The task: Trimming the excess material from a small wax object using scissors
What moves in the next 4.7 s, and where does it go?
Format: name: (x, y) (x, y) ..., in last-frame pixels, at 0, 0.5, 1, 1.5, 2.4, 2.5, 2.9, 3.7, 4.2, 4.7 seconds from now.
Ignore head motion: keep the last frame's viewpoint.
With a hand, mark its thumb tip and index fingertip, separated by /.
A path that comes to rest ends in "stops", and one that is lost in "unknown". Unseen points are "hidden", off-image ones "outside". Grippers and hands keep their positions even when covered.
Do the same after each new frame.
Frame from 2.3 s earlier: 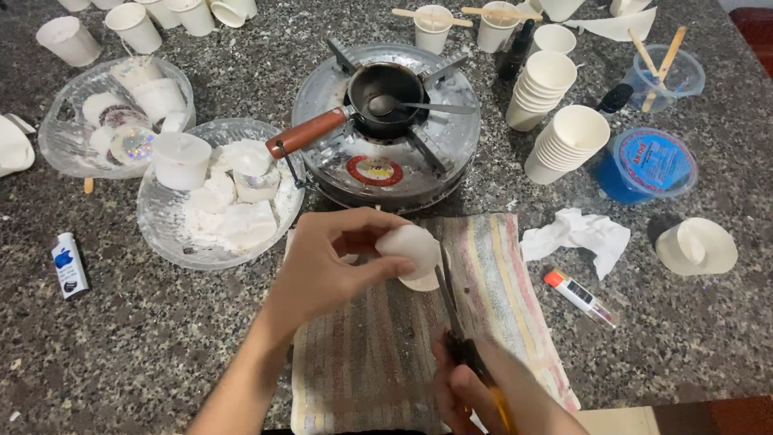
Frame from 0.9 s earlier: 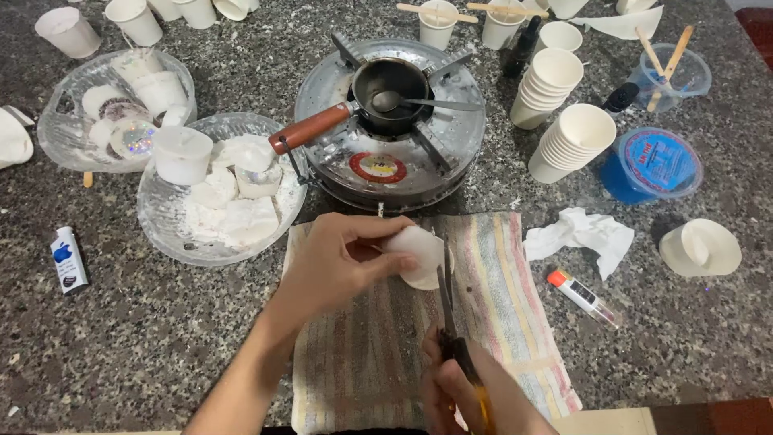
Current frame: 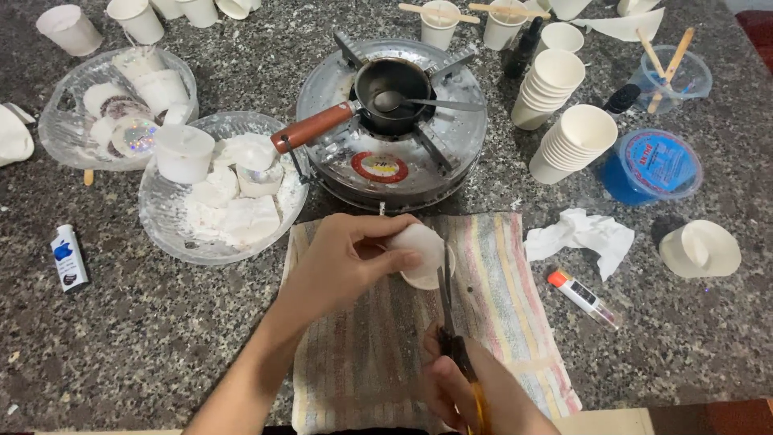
small white wax piece: (415, 248) (411, 245) (411, 242) (415, 245) (413, 245) (415, 246) (420, 249) (416, 244) (425, 256) (421, 269)
scissors with orange and black handles: (452, 340) (448, 340) (447, 341) (452, 337) (446, 335) (446, 335) (454, 337) (461, 339) (463, 339) (483, 339)
left hand: (418, 259)/(424, 222) (414, 257)/(416, 214) (413, 255)/(419, 214) (418, 258)/(409, 232) (415, 245)/(427, 224) (416, 248)/(428, 225) (418, 260)/(419, 229) (422, 261)/(426, 233) (423, 269)/(432, 243) (413, 271)/(423, 259)
right hand: (449, 367)/(421, 367) (431, 347)/(421, 376) (423, 352)/(432, 401) (437, 357)/(428, 372) (433, 347)/(416, 361) (432, 348)/(421, 369) (449, 363)/(419, 365) (456, 368)/(430, 362) (444, 357)/(445, 374) (445, 381)/(441, 311)

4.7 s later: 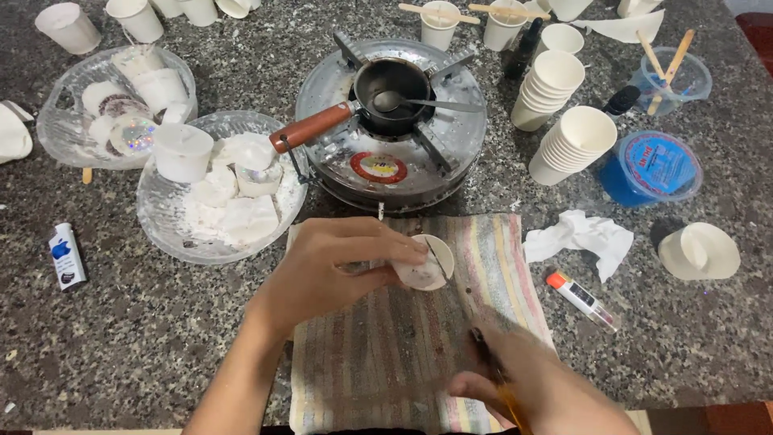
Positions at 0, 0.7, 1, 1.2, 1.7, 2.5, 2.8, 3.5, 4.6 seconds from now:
small white wax piece: (419, 269) (421, 272) (422, 272) (424, 272) (423, 274) (417, 252) (415, 249) (415, 247) (412, 233)
scissors with orange and black handles: (481, 340) (487, 336) (485, 331) (485, 332) (486, 335) (462, 337) (462, 340) (459, 340) (450, 337)
left hand: (410, 271)/(421, 260) (411, 269)/(424, 268) (414, 273)/(424, 266) (414, 272)/(425, 265) (416, 271)/(426, 268) (415, 266)/(418, 236) (416, 262)/(415, 236) (417, 263)/(415, 232) (414, 247)/(413, 213)
right hand: (442, 382)/(439, 311) (459, 383)/(481, 370) (451, 365)/(495, 365) (461, 365)/(482, 345) (466, 374)/(465, 343) (452, 360)/(435, 344) (454, 386)/(440, 334) (440, 365)/(438, 382) (432, 351)/(415, 375)

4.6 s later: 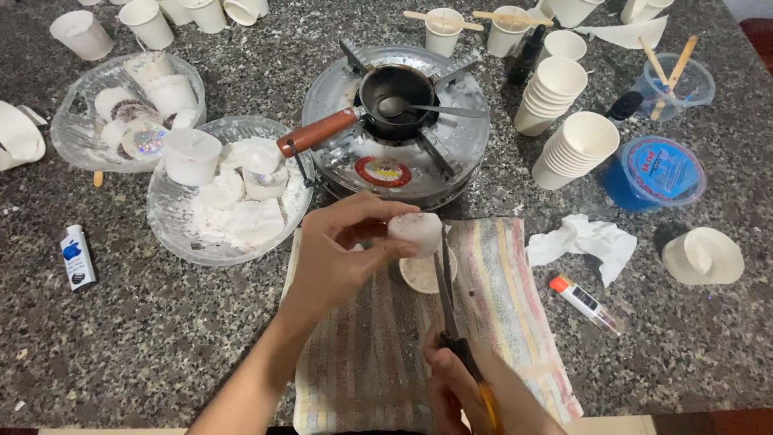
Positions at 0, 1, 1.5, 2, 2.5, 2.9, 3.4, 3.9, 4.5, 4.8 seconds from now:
small white wax piece: (415, 233) (425, 247) (423, 247) (432, 252) (431, 251) (428, 252) (422, 252) stops
left hand: (418, 247)/(417, 214) (424, 256)/(428, 228) (421, 257)/(425, 229) (435, 266)/(434, 236) (432, 267)/(437, 234) (431, 265)/(433, 234) (427, 265)/(428, 236) (427, 265)/(438, 232) (427, 259)/(434, 236) (422, 255)/(435, 236)
right hand: (435, 351)/(417, 375) (474, 374)/(454, 339) (457, 358)/(439, 364) (475, 354)/(495, 289) (458, 380)/(443, 345) (434, 361)/(448, 366) (429, 352)/(442, 380) (444, 380)/(435, 365) (436, 361)/(443, 375) (435, 365)/(433, 382)

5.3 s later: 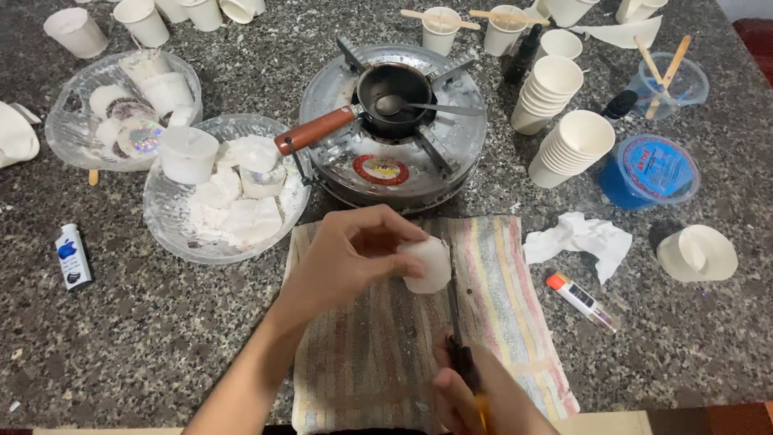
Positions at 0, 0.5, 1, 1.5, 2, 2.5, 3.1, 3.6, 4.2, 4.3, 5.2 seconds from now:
small white wax piece: (425, 261) (421, 256) (415, 253) (417, 259) (419, 258) (416, 238) (430, 247) (432, 249) (432, 249) (429, 244) (420, 249)
scissors with orange and black handles: (459, 346) (455, 340) (453, 339) (458, 338) (464, 336) (474, 336) (460, 340) (454, 340) (449, 345) stops
left hand: (424, 269)/(422, 244) (419, 258)/(418, 235) (414, 250)/(415, 231) (417, 257)/(416, 239) (419, 252)/(422, 234) (424, 259)/(415, 225) (436, 263)/(438, 232) (437, 259)/(438, 235) (440, 266)/(441, 233) (438, 264)/(437, 228) (421, 260)/(422, 229)
right hand: (443, 378)/(440, 378) (440, 380)/(438, 374) (429, 356)/(440, 388) (436, 368)/(442, 361) (450, 362)/(445, 358) (448, 365)/(428, 330) (445, 390)/(407, 327) (431, 360)/(423, 369) (425, 358)/(420, 365) (431, 365)/(421, 375) (437, 371)/(429, 378)

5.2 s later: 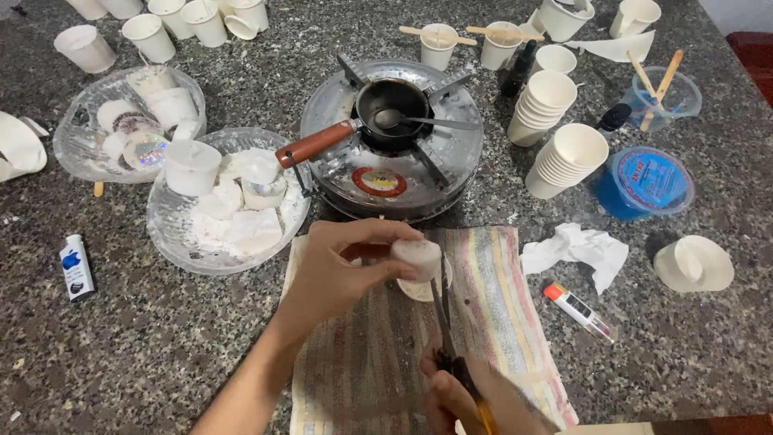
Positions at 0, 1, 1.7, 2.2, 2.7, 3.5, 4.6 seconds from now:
small white wax piece: (415, 259) (411, 256) (416, 266) (419, 266) (415, 266) (420, 261) (430, 264)
scissors with orange and black handles: (451, 356) (447, 357) (466, 360) (474, 362) (474, 359) (477, 347) (479, 349)
left hand: (417, 270)/(418, 239) (412, 264)/(416, 232) (419, 281)/(427, 259) (420, 283)/(423, 257) (417, 280)/(420, 257) (425, 280)/(424, 244) (384, 261)/(425, 258)
right hand: (433, 380)/(426, 388) (451, 373)/(423, 377) (459, 384)/(450, 358) (471, 400)/(459, 370) (449, 383)/(467, 392) (511, 337)/(446, 359) (515, 353)/(466, 348)

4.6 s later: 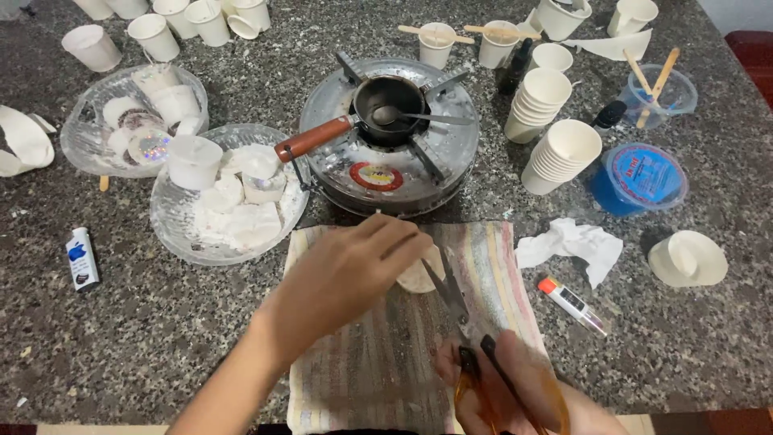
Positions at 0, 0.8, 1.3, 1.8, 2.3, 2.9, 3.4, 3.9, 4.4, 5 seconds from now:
small white wax piece: (425, 254) (431, 264) (409, 246) (411, 255) (402, 252) (406, 248) (405, 245) (400, 241) stops
scissors with orange and black handles: (473, 340) (480, 345) (486, 349) (489, 234) (472, 236) (489, 220) (481, 237) (476, 235) (465, 267) (491, 224)
left hand: (381, 251)/(420, 247) (425, 264)/(412, 264) (412, 262)/(401, 244) (419, 267)/(373, 241) (413, 264)/(362, 245) (413, 264)/(368, 237) (410, 262)/(388, 229) (408, 258)/(384, 217) stops

